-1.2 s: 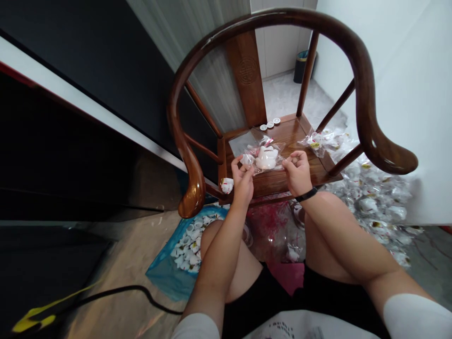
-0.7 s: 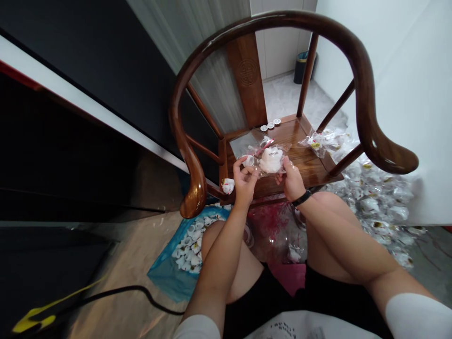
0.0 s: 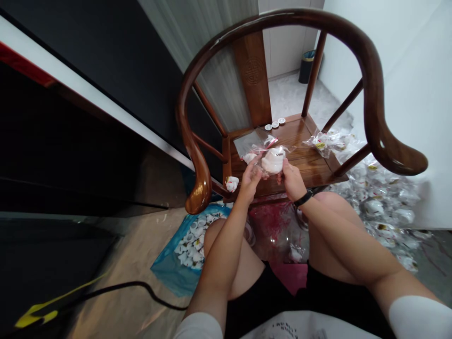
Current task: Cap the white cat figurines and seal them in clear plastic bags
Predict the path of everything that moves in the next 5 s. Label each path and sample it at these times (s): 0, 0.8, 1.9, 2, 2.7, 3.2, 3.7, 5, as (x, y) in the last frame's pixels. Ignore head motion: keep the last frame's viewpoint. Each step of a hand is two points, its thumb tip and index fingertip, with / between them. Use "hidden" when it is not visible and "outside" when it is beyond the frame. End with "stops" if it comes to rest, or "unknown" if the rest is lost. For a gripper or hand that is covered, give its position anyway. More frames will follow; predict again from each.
white cat figurine in a clear plastic bag: (273, 162) (259, 161) (248, 155) (248, 156) (245, 158) (247, 160) (269, 162) (311, 148)
left hand: (259, 171)/(260, 156) (243, 162)/(254, 160) (236, 160)/(250, 163) (236, 160)/(250, 163) (236, 159)/(246, 165) (255, 167)/(241, 158) (259, 175)/(261, 162) (244, 184)/(240, 166)
right hand: (287, 158)/(280, 175) (279, 160)/(277, 171) (248, 218)/(252, 218) (249, 217)/(253, 216) (246, 209)/(249, 208) (250, 198)/(258, 201) (271, 168)/(275, 164) (308, 151)/(319, 144)

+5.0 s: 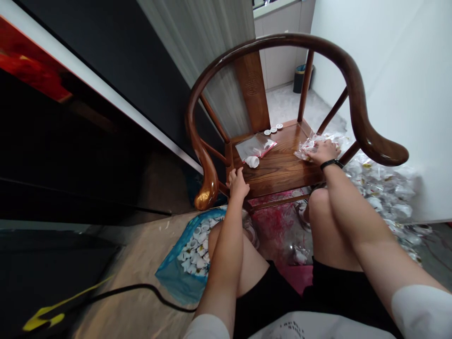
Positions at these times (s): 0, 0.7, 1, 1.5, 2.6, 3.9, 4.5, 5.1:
white cat figurine: (234, 178) (244, 178) (249, 173) (253, 167) (237, 167) (256, 181) (255, 183) (261, 183)
small round white cap: (273, 130) (273, 130) (273, 130) (273, 130) hidden (258, 179) (257, 181) (262, 181)
left hand: (247, 185)/(243, 168) (248, 182)/(237, 167) (254, 177)/(245, 163) (265, 172)/(255, 164) (253, 165)/(245, 163) (269, 189)/(271, 173) (268, 191)/(271, 170) (271, 193)/(265, 174)
right hand: (305, 152)/(315, 145) (308, 147)/(317, 139) (283, 154)/(285, 150) (270, 143)/(270, 139) (279, 137)/(279, 137) (265, 186)/(257, 182) (266, 188)/(258, 186) (265, 184)/(265, 183)

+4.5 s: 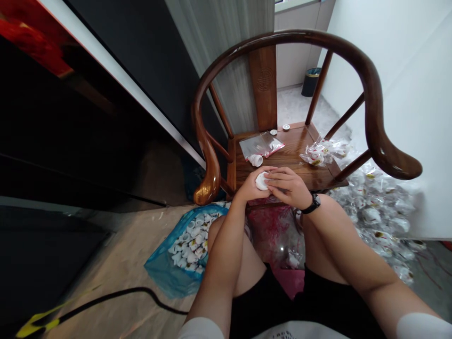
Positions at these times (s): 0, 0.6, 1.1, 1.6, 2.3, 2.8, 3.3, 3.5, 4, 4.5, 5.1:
white cat figurine: (261, 182) (266, 183) (265, 196) (266, 180) (268, 184) (267, 183) (267, 176) (267, 177) (269, 185) (265, 177) (271, 176)
small round white cap: (262, 180) (266, 181) (264, 195) hidden hidden (263, 179) (265, 171) (265, 171) (269, 177) hidden hidden
left hand: (271, 192)/(277, 171) (273, 194)/(270, 174) (271, 212)/(274, 189) (274, 191)/(271, 173) (269, 191)/(266, 170) (272, 181)/(268, 171) (264, 173)/(259, 172) (263, 173)/(260, 173) (265, 178)/(262, 176) (274, 184)/(266, 170) (274, 184)/(267, 167)
right hand: (270, 189)/(262, 185) (268, 184)/(269, 183) (267, 196)/(266, 198) (272, 180)/(272, 180) (264, 188)/(265, 173) (269, 179)/(265, 174) (267, 181)/(268, 169) (271, 174)/(271, 172) (275, 177)/(279, 185) (279, 170)/(275, 170) (279, 170)/(272, 172)

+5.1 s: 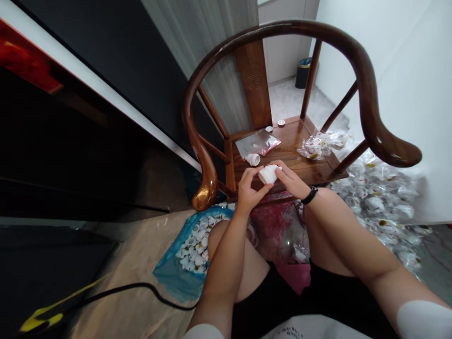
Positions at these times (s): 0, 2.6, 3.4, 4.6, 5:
left hand: (271, 184)/(263, 167) (289, 195)/(287, 180) (292, 192)/(289, 178) (291, 190)/(292, 179) (284, 186)/(284, 173)

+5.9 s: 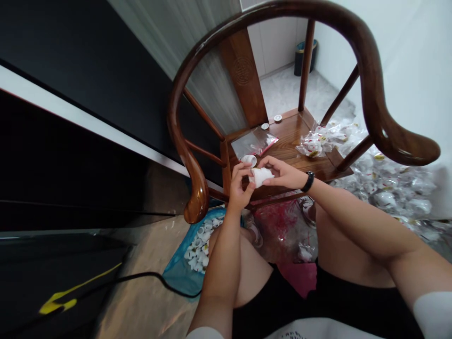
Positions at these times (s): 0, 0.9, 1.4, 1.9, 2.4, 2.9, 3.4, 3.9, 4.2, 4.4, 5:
white cat figurine: (262, 176) (267, 189) (262, 185) (263, 191) (261, 186) (264, 180) (263, 181) (250, 180) (246, 178) (256, 178) (262, 179)
left hand: (256, 182)/(253, 176) (262, 193)/(259, 192) (268, 204)/(254, 173) (270, 210)/(259, 183) (271, 205)/(257, 176) (272, 191)/(265, 170) (272, 190)/(264, 173) (253, 184)/(251, 177) (251, 181)/(245, 173) (262, 181)/(256, 172) (262, 172)/(263, 174)
right hand: (264, 184)/(261, 169) (272, 195)/(265, 178) (272, 187)/(260, 173) (271, 200)/(261, 179) (272, 195)/(261, 173) (265, 193)/(266, 170) (266, 189)/(262, 170) (263, 188)/(259, 175) (257, 206)/(255, 200) (258, 195)/(256, 175) (266, 170)/(263, 163)

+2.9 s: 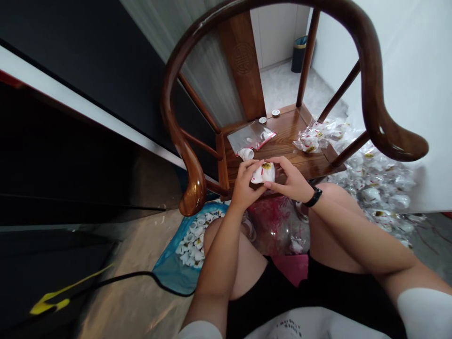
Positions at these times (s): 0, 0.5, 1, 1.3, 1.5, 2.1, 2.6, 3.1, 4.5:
white cat figurine: (263, 173) (262, 174) (247, 174) (243, 172) (254, 172) (260, 173) (262, 169) (265, 172) (275, 175)
small round white cap: hidden hidden (246, 173) (242, 170) (252, 169) (255, 169) (258, 166) (262, 169) (273, 170)
left hand: (272, 184)/(265, 163) (271, 183)/(264, 166) (250, 179)/(248, 171) (247, 176)/(242, 167) (260, 175)/(254, 166) (261, 166)/(261, 168) (265, 167)/(262, 165) (270, 168)/(266, 167) (281, 174)/(275, 167)
right hand: (265, 186)/(266, 163) (266, 182)/(262, 163) (261, 182)/(258, 169) (255, 200)/(252, 194) (256, 189)/(254, 168) (264, 164)/(261, 157) (257, 144)/(255, 138) (257, 145)/(254, 138) (258, 146)/(259, 145)

